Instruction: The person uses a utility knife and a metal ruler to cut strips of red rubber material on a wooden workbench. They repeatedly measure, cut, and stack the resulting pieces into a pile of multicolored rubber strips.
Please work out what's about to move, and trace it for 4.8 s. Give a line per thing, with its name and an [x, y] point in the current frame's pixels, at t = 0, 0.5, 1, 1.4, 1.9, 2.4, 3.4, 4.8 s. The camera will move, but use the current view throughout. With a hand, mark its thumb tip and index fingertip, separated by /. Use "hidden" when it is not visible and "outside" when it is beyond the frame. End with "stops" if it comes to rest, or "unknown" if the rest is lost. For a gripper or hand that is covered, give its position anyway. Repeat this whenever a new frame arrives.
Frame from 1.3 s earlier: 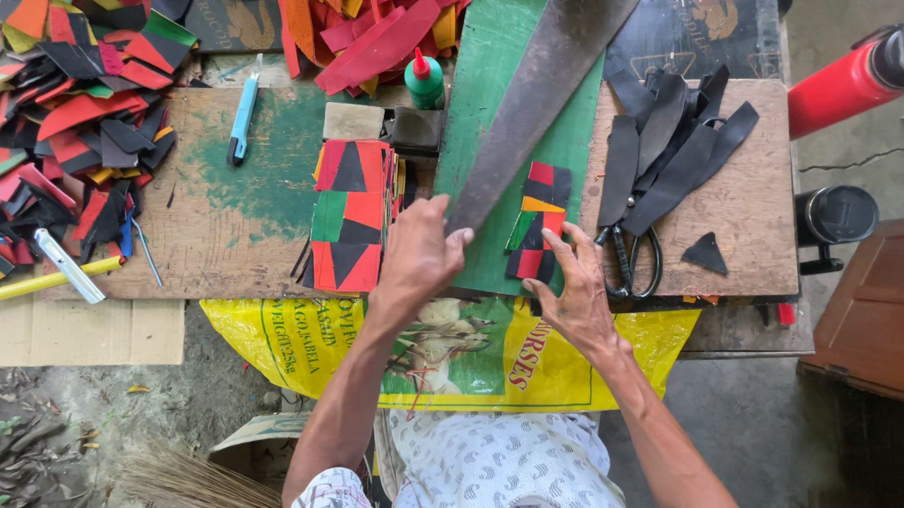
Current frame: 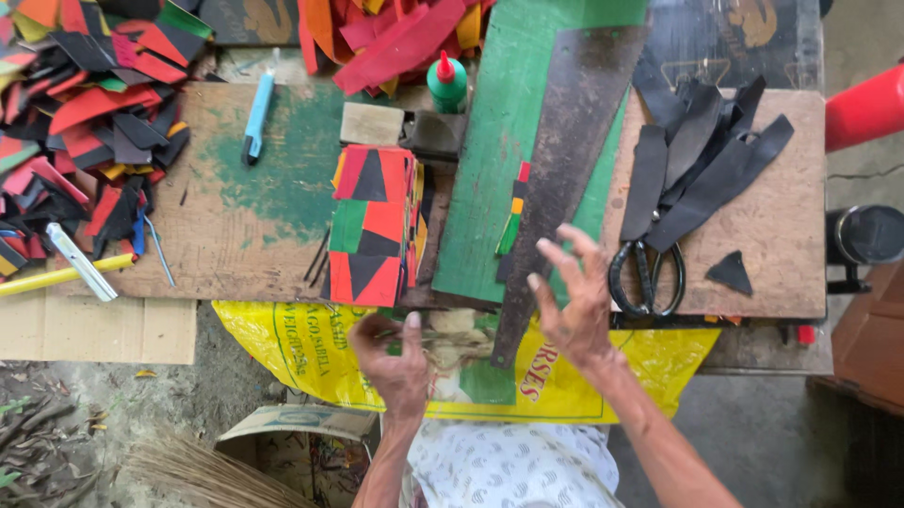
stack of patchwork rubber pieces: [373, 226] [348, 219] [319, 215] stops
left hand: [417, 316]/[390, 312] [393, 284]/[339, 251] [357, 284]/[291, 250] [493, 346]/[487, 330] [507, 321]/[508, 320] [505, 315]/[508, 324] [507, 317]/[509, 324] [264, 124]/[233, 116]
right hand: [527, 282]/[541, 239] [383, 249]/[408, 203] [360, 247]/[383, 200] [547, 252]/[559, 214] [534, 246]/[544, 199] [533, 237]/[542, 192] [531, 280]/[535, 192] [502, 272]/[518, 187]

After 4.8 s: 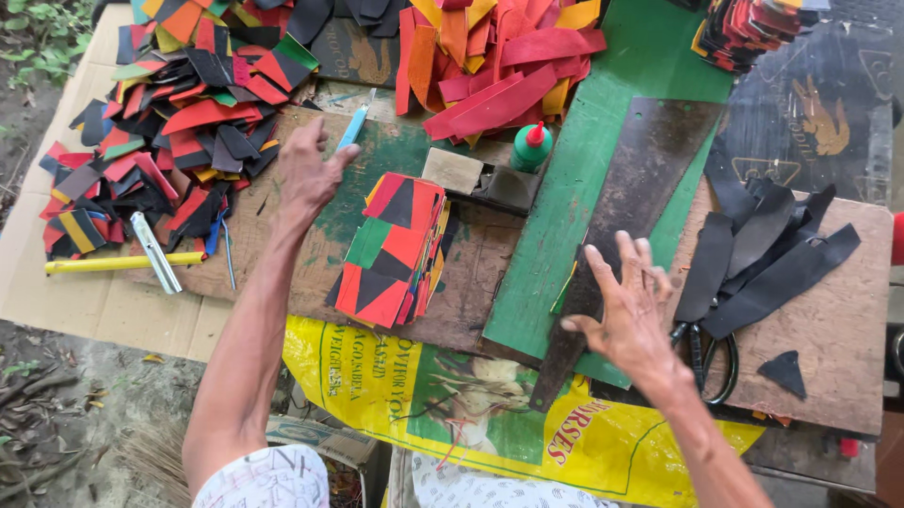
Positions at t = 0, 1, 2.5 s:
dark tapered metal blade ruler: [626, 226] [630, 220] [672, 220]
stack of patchwork rubber pieces: [393, 250] [356, 232] [363, 235]
light blue utility knife: [352, 130] [313, 191] [511, 213]
left hand: [355, 151]/[328, 140] [322, 196]/[332, 198] [507, 218]/[508, 220]
right hand: [556, 326]/[585, 247] [376, 260]/[406, 211] [597, 289]/[617, 253]

